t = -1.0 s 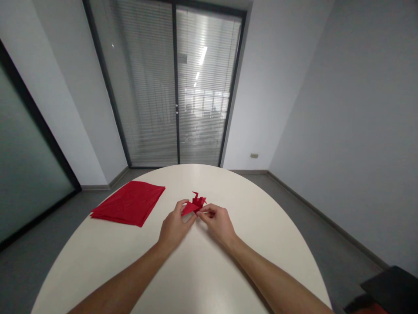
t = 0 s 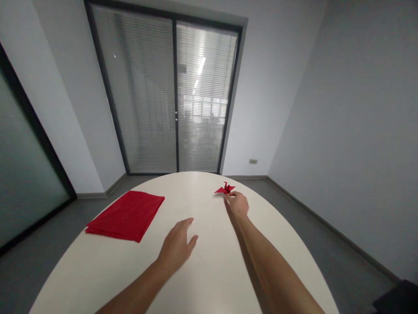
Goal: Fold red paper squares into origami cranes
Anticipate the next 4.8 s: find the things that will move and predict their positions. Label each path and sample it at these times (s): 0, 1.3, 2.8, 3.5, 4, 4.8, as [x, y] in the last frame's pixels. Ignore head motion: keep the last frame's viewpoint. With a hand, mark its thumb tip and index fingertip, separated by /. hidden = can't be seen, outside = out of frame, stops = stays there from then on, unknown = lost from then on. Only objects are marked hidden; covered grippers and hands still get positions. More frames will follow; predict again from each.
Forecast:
red paper sheet: [127, 215] [126, 218] [192, 232] [202, 247] stops
left hand: [193, 235]/[193, 221] [168, 224]/[160, 214] [210, 257]/[212, 259] [196, 243]/[199, 227] [201, 247]/[201, 228] [198, 242]/[200, 226]
right hand: [227, 195]/[228, 196] [231, 219]/[230, 218] [232, 218]/[230, 218] [199, 244]/[202, 224] [208, 232]/[209, 217] [203, 240]/[202, 221]

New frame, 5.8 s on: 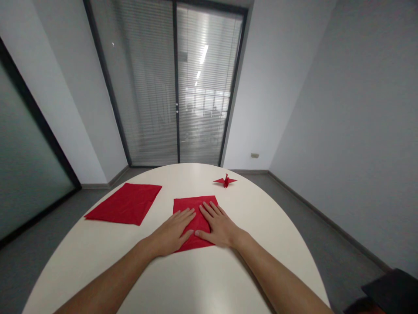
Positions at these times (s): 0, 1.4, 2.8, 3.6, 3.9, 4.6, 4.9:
red paper sheet: [197, 223] [196, 216] [196, 208] [194, 208] [195, 210] [196, 217] [197, 218]
left hand: [193, 232]/[198, 215] [189, 245]/[197, 221] [183, 226]/[185, 217] [180, 204]/[172, 191] [179, 205]/[171, 191] [193, 228]/[199, 216] [195, 228]/[195, 212]
right hand: [195, 234]/[200, 207] [201, 244]/[199, 210] [216, 211]/[218, 222] [215, 202]/[213, 204] [215, 201]/[213, 199] [202, 215]/[202, 200] [196, 226]/[199, 206]

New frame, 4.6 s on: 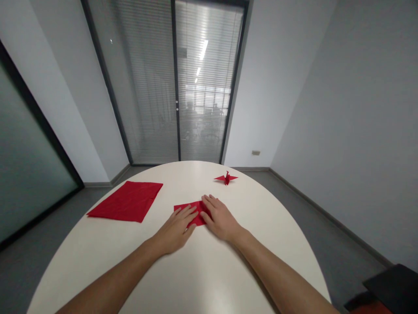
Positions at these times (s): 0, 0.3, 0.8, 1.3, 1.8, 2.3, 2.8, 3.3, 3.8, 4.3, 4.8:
red paper sheet: [197, 214] [198, 215] [198, 215] [198, 214] [198, 212] [196, 211] [194, 207] [200, 201] [199, 208] stops
left hand: [195, 225]/[200, 214] [196, 225]/[196, 209] [189, 220]/[188, 205] [193, 225]/[195, 212] [192, 220]/[195, 218] [194, 219]/[197, 215] [190, 215]/[192, 215] [187, 205]/[187, 206] [188, 202]/[185, 202] [191, 206]/[183, 188] [189, 206]/[190, 201]
right hand: [203, 213]/[203, 197] [197, 223]/[200, 204] unknown

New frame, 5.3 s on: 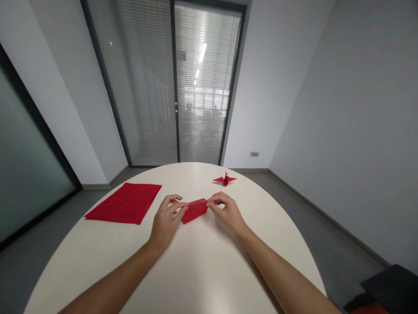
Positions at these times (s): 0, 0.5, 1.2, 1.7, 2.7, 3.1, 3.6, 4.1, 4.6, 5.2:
red paper sheet: [195, 210] [199, 212] [198, 220] [199, 217] [197, 216] [196, 216] [195, 212] [196, 211] [194, 211] [195, 218]
left hand: [185, 206]/[189, 206] [188, 220]/[194, 223] [197, 230]/[205, 230] [194, 226]/[199, 215] [194, 228]/[197, 215] [194, 229]/[196, 215] [194, 225]/[196, 215] [194, 223]/[196, 214] [192, 222]/[195, 216] [187, 218]/[191, 218]
right hand: [207, 203]/[207, 202] [214, 217]/[210, 216] [208, 219]/[198, 214] [207, 218]/[203, 204] [200, 232]/[197, 209] [199, 233]/[197, 207] [199, 235]/[192, 217] [199, 225]/[193, 222] [200, 221]/[195, 223] [203, 220]/[199, 221]

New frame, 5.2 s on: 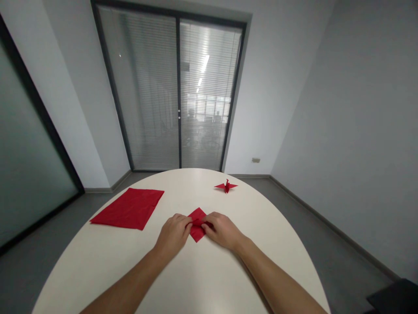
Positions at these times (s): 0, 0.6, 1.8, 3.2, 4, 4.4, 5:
red paper sheet: [197, 224] [199, 226] [198, 227] [214, 241] [215, 241] [214, 241] [199, 229]
left hand: [189, 224]/[194, 224] [186, 220]/[190, 214] [192, 227]/[201, 219] [190, 219]/[190, 222] [182, 213]/[182, 212] [201, 243]/[205, 224] [192, 238]/[192, 222]
right hand: [204, 226]/[201, 227] [210, 220]/[204, 208] [199, 236]/[197, 215] [211, 226]/[209, 229] [213, 226]/[212, 231] [210, 222]/[207, 218] [196, 232]/[196, 217]

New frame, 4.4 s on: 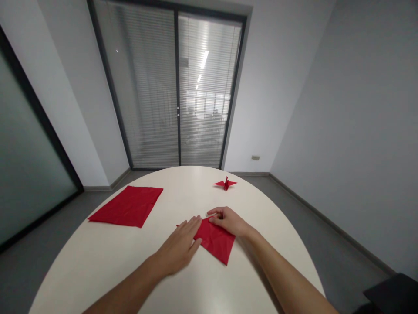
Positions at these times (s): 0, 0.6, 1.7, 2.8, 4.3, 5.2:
red paper sheet: [213, 238] [198, 225] [203, 222] [203, 225] [199, 230] [194, 228]
left hand: [200, 239]/[204, 221] [191, 234]/[192, 219] [196, 239]/[198, 221] [194, 228]/[198, 233] [192, 233]/[198, 218] [189, 236]/[194, 218]
right hand: [209, 219]/[207, 215] [196, 229]/[195, 214] [214, 217]/[213, 208] [211, 217]/[212, 210] [209, 232]/[200, 226] [189, 243]/[191, 217]

